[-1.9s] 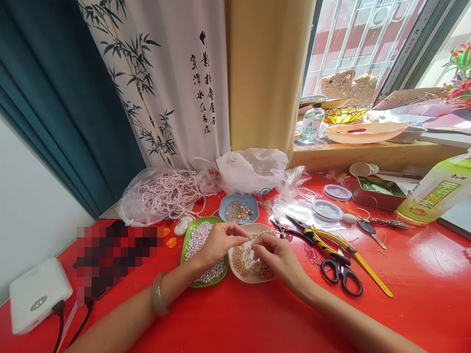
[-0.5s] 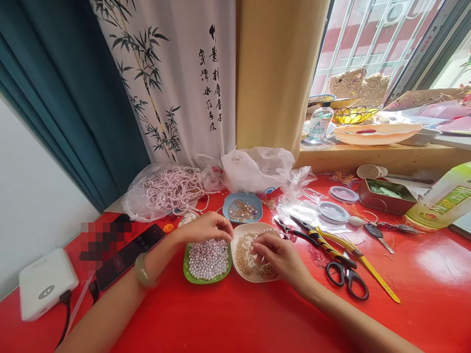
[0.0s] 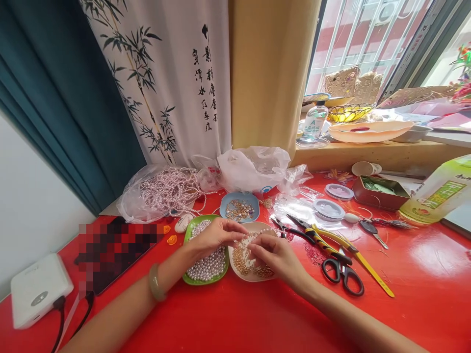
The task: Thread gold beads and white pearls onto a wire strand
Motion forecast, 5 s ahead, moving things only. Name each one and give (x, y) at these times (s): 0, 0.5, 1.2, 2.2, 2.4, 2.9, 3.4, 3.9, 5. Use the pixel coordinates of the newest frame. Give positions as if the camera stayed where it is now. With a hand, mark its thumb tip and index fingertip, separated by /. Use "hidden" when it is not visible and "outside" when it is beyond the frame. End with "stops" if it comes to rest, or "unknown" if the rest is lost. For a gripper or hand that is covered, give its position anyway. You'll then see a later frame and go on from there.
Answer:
wire strand of pearls and gold beads: (249, 244) (249, 244) (247, 243) (247, 245) (248, 245) (251, 246) (252, 242) (252, 220) (265, 223)
left hand: (245, 238)/(246, 234) (246, 239)/(245, 234) (240, 242)/(242, 236) (214, 246)/(218, 248) (226, 218)/(228, 218) (228, 202)/(232, 201) (253, 241)/(252, 240) (231, 208)/(226, 210) (213, 193)/(209, 195)
right hand: (250, 244)/(253, 257) (251, 246)/(254, 258) (251, 244)/(252, 255) (249, 243)/(251, 255) (250, 245)/(252, 256) (252, 246)/(252, 255) (251, 244)/(253, 252) (264, 228)/(261, 232) (278, 229)/(274, 238)

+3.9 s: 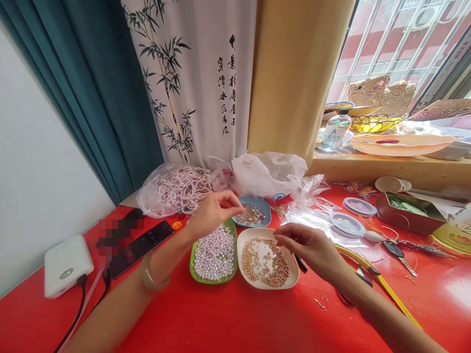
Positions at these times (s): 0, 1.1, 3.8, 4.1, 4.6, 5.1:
wire strand of pearls and gold beads: (265, 227) (278, 232) (298, 292) (298, 293) (298, 303) (298, 303)
left hand: (246, 212)/(240, 213) (227, 195)/(223, 197) (255, 252)/(256, 258) (259, 241)/(260, 241) stops
right hand: (277, 236)/(273, 240) (292, 238)/(286, 248) (269, 244)/(269, 249) (269, 243)/(269, 254) (271, 254)/(271, 262) (271, 254)/(271, 263)

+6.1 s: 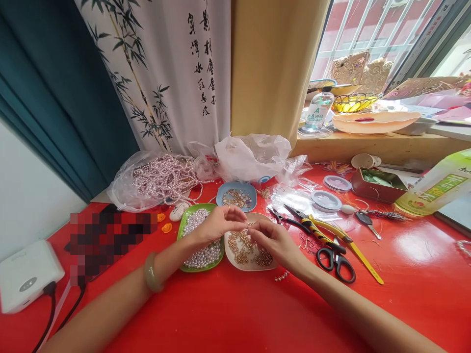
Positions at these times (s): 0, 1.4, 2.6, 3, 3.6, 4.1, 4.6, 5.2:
wire strand of pearls and gold beads: (281, 277) (276, 277) (278, 279) (278, 279) (278, 278) (280, 257) (266, 213) (274, 209)
left hand: (248, 228)/(246, 222) (239, 220)/(243, 217) (242, 223)/(244, 221) (242, 224)/(243, 222) (244, 229)/(245, 228) (237, 208)/(236, 209) (222, 196)/(220, 198) (217, 195)/(215, 196)
right hand: (251, 232)/(253, 243) (245, 232)/(246, 248) (245, 234)/(251, 250) (245, 233)/(251, 250) (244, 232)/(245, 245) (252, 233)/(252, 243) (271, 214)/(274, 226) (286, 210)/(291, 218)

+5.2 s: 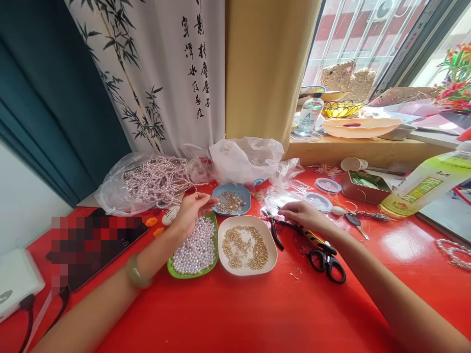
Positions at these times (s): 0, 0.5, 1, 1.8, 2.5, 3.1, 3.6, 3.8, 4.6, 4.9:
wire strand of pearls and gold beads: (268, 211) (272, 208) (272, 197) (305, 191) (258, 194) (251, 193) (253, 196) (253, 197) (265, 202) (272, 202)
left hand: (211, 197)/(209, 198) (216, 196)/(212, 197) (243, 187)/(240, 188) (306, 195)/(308, 199) (249, 165)/(244, 168) (243, 166)/(237, 168) (245, 166)/(239, 169) (244, 167)/(237, 169) (263, 186)/(260, 186) (286, 215)/(285, 214)
right hand: (279, 212)/(284, 219) (284, 208)/(283, 213) (283, 202)/(276, 201) (321, 179)/(309, 181) (274, 204)/(262, 212) (266, 212)/(259, 218) (262, 226)/(254, 223) (262, 227)/(256, 224) (277, 211)/(272, 211) (280, 201)/(273, 202)

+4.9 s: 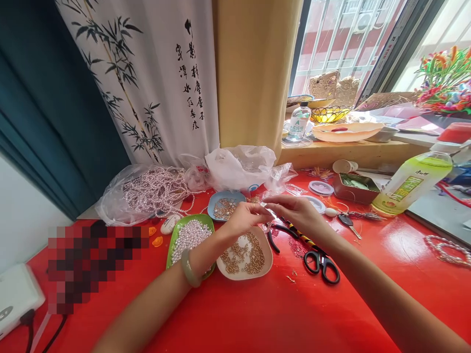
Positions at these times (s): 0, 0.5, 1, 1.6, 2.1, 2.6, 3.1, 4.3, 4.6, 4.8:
wire strand of pearls and gold beads: (263, 207) (285, 226) (274, 258) (273, 263) (270, 275) (268, 276) (268, 276) (264, 277) stops
left hand: (276, 218)/(276, 217) (285, 224)/(288, 225) (244, 238)/(249, 237) (239, 248)/(241, 251) (235, 226)/(235, 221) (235, 227)/(234, 225) (237, 229)/(234, 225) (206, 243)/(209, 247) (213, 236)/(219, 235) (228, 230)/(229, 228)
right hand: (270, 205)/(264, 206) (283, 198)/(280, 201) (255, 228)/(257, 232) (245, 231)/(245, 232) (247, 239)/(250, 246) (244, 241)/(245, 247) (243, 240)/(245, 247) (236, 240)/(238, 248) (235, 241)/(238, 250) (234, 243)/(239, 253)

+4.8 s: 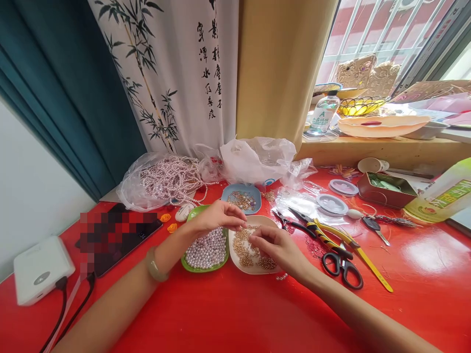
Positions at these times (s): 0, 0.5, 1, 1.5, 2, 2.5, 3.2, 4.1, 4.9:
left hand: (244, 224)/(245, 222) (249, 225)/(250, 222) (249, 229)/(251, 226) (250, 229)/(251, 225) (251, 229)/(250, 226) (251, 230)/(251, 225) (251, 234)/(252, 228) (252, 221)/(256, 222) (246, 236)/(249, 239)
right hand: (251, 237)/(255, 248) (253, 238)/(257, 249) (252, 238)/(257, 249) (255, 239)/(258, 250) (255, 239)/(258, 249) (257, 238)/(258, 247) (255, 235)/(250, 239) (259, 233)/(261, 243) (260, 232)/(261, 240)

